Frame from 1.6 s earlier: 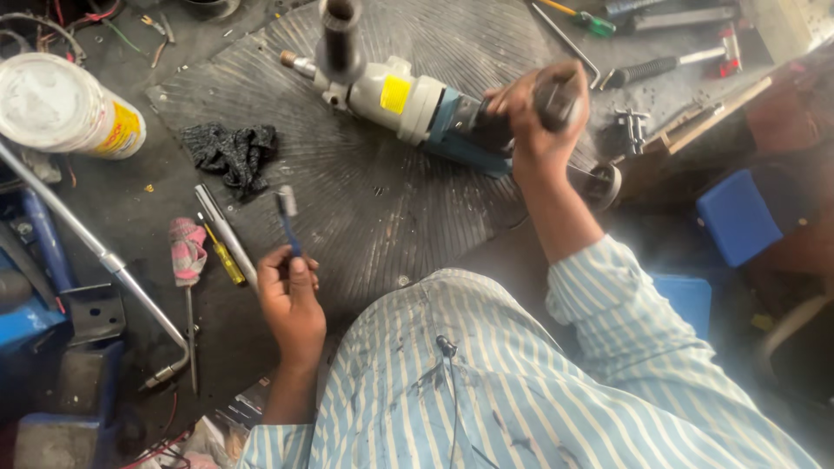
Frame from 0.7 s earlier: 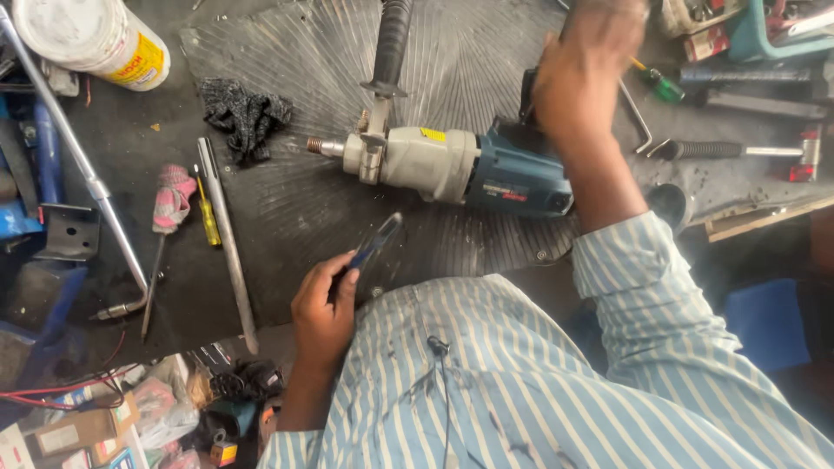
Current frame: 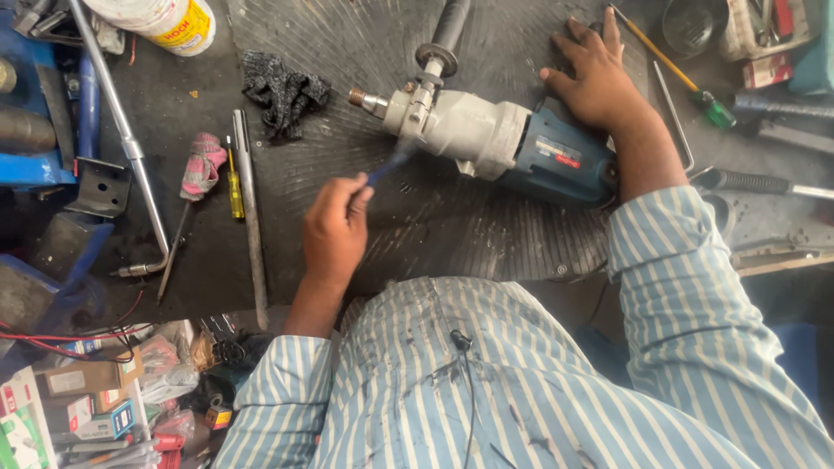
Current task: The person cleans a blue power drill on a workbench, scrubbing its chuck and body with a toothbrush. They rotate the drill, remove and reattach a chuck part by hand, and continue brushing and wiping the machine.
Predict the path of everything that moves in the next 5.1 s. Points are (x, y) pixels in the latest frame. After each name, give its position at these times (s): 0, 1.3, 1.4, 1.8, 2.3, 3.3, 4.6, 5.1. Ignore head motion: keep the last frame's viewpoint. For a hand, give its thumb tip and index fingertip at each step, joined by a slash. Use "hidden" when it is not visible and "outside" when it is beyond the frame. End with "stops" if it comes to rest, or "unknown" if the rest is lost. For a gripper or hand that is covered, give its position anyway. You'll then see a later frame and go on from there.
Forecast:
blue toothbrush: (378, 175) (387, 121) (387, 143) (385, 150) (385, 119) (382, 144) (385, 116) (393, 116)
left hand: (365, 186)/(355, 182) (368, 188)/(375, 126) (369, 203)/(372, 141) (369, 209)/(370, 142) (368, 194)/(368, 130) (368, 198)/(372, 136) (369, 183)/(367, 124) (378, 178)/(375, 123)

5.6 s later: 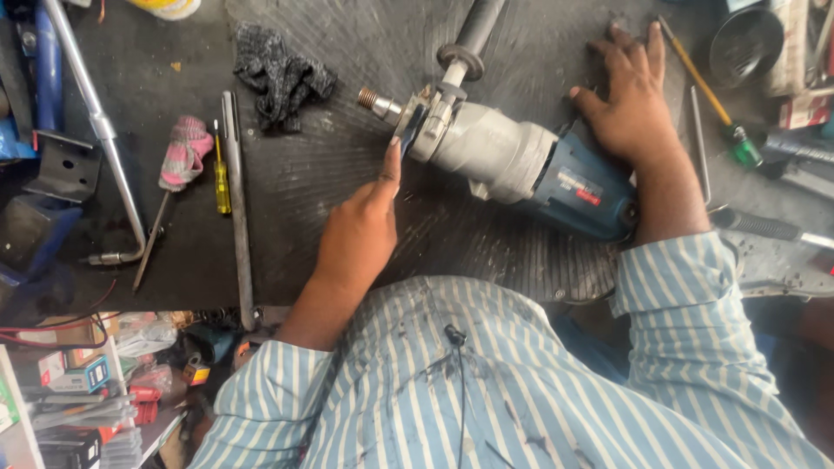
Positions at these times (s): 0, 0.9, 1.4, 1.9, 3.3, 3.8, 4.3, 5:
blue and grey power drill: (547, 167) (544, 170) (545, 165) (538, 182) stops
blue toothbrush: (405, 141) (375, 122) (391, 149) (407, 254) hidden (469, 240) (463, 245) (453, 253)
left hand: (387, 201)/(387, 147) (368, 118)/(325, 113) (403, 141)/(357, 134) (385, 272)/(385, 258) unknown
right hand: (571, 95)/(591, 39) (571, 93)/(592, 36) (565, 87)/(586, 24) (629, 139)/(657, 118) (397, 378)/(396, 376) (385, 388)/(385, 386) (386, 384)/(385, 381) (412, 372)/(410, 370)

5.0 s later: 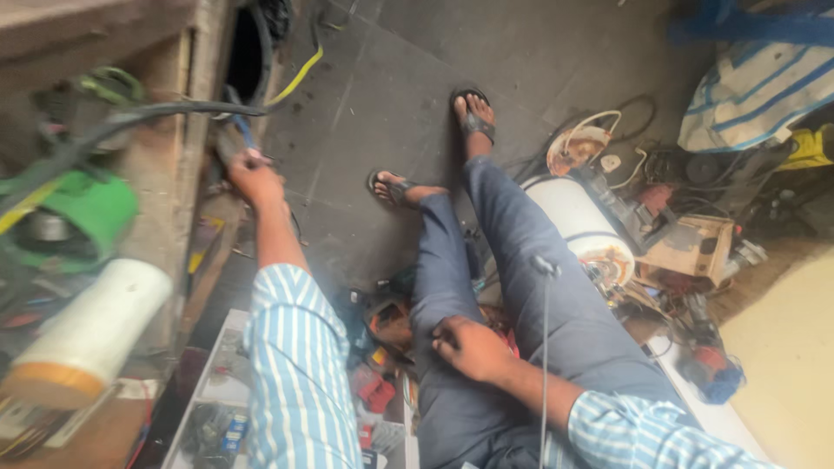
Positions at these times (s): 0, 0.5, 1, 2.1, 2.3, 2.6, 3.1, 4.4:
blue toothbrush: (245, 132) (241, 372) outside outside outside outside outside outside
left hand: (241, 103)/(249, 101) (230, 379)/(282, 352) outside outside outside outside outside outside
right hand: (416, 337)/(420, 325) (478, 316)/(485, 284) unknown

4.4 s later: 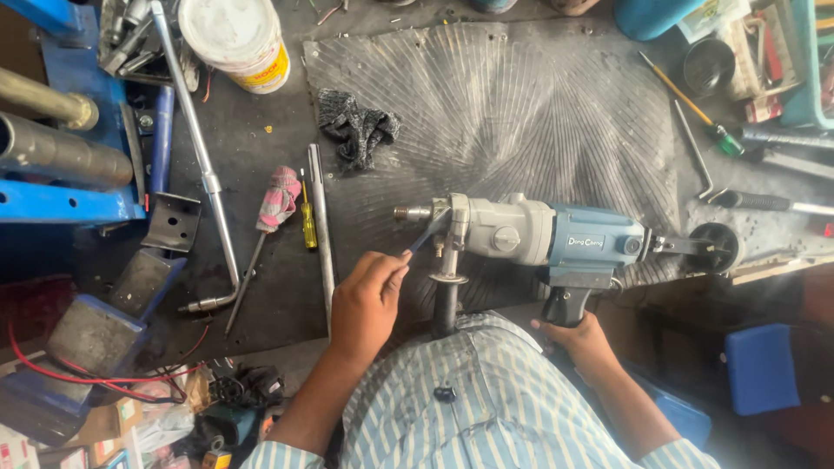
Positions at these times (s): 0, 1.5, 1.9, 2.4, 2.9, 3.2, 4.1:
blue and grey power drill: (553, 236) (545, 242) (535, 246) (532, 252) (534, 252) (537, 245) (512, 252)
blue toothbrush: (418, 242) (429, 226) (433, 213) (433, 233) (430, 224) (433, 225) (444, 233)
left hand: (407, 271)/(406, 258) (408, 279)/(413, 249) (417, 261)/(419, 245) (413, 263)/(420, 240) (414, 281)/(419, 251) (420, 285)/(422, 252) (417, 268)/(433, 236)

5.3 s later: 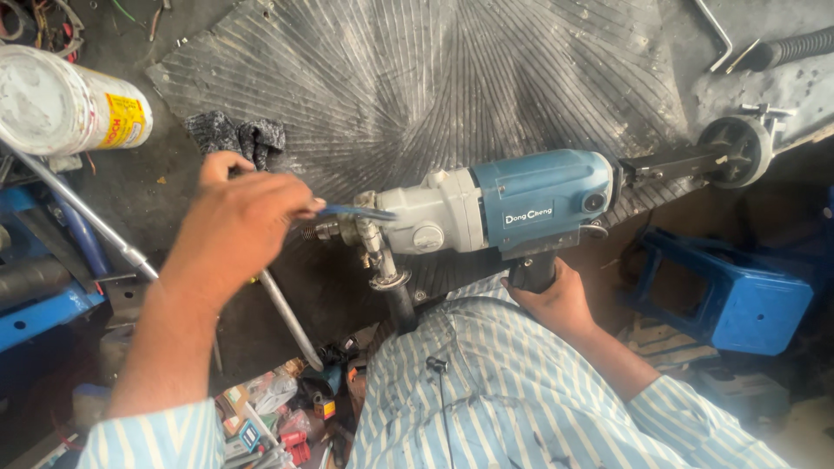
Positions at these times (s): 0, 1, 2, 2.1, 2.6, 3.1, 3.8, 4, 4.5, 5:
blue and grey power drill: (481, 208) (491, 210) (492, 179) (489, 203) (483, 192) (515, 219) (512, 198) (514, 180) (513, 234) (507, 228)
blue toothbrush: (339, 211) (311, 206) (300, 213) (325, 218) hidden hidden hidden hidden (319, 245) (319, 248)
left hand: (292, 196)/(299, 203) (336, 206)/(301, 197) (293, 238)/(286, 227) (324, 236)/(314, 221) (351, 253)/(340, 236) (329, 281)/(329, 262) (368, 298)/(360, 288) (368, 265)/(361, 263) (317, 277)/(306, 268) (413, 274)/(377, 260)
right hand: (505, 286)/(523, 268) (507, 285)/(524, 266) (702, 255)/(713, 172) (664, 317)/(651, 220) (624, 292)/(555, 256) (761, 42)/(627, 97) (553, 53)/outside (504, 45)/outside (424, 239)/(418, 211) (597, 223)/(755, 165)

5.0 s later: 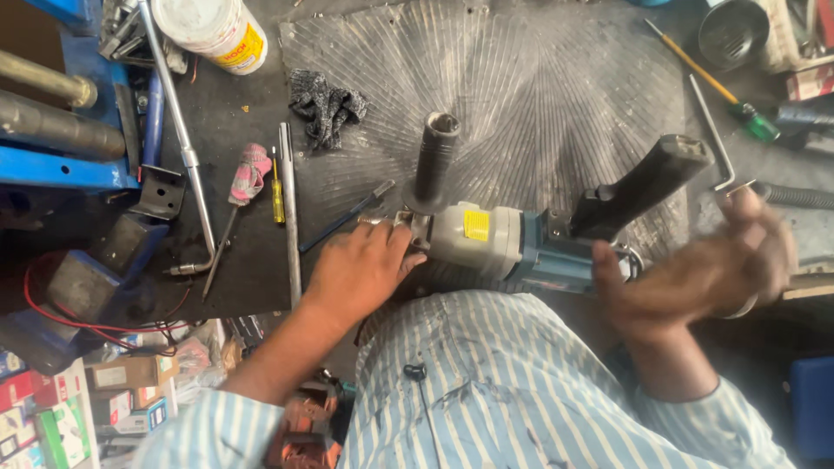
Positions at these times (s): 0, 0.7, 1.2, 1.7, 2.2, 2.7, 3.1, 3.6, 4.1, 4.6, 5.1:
left hand: (426, 261)/(400, 237) (423, 240)/(398, 262) (411, 267)/(395, 232) (410, 249)/(408, 226) (418, 236)/(401, 244) (413, 248)/(397, 254) (383, 256)/(394, 249) (403, 255)/(398, 256) (381, 258)/(392, 267) (410, 251)/(407, 243) (416, 253)/(410, 229)
right hand: (607, 245)/(741, 220) (618, 200)/(636, 191) (627, 181)/(647, 173) (630, 173)/(652, 163) (449, 169)/(471, 122) (427, 196)/(428, 154) stops

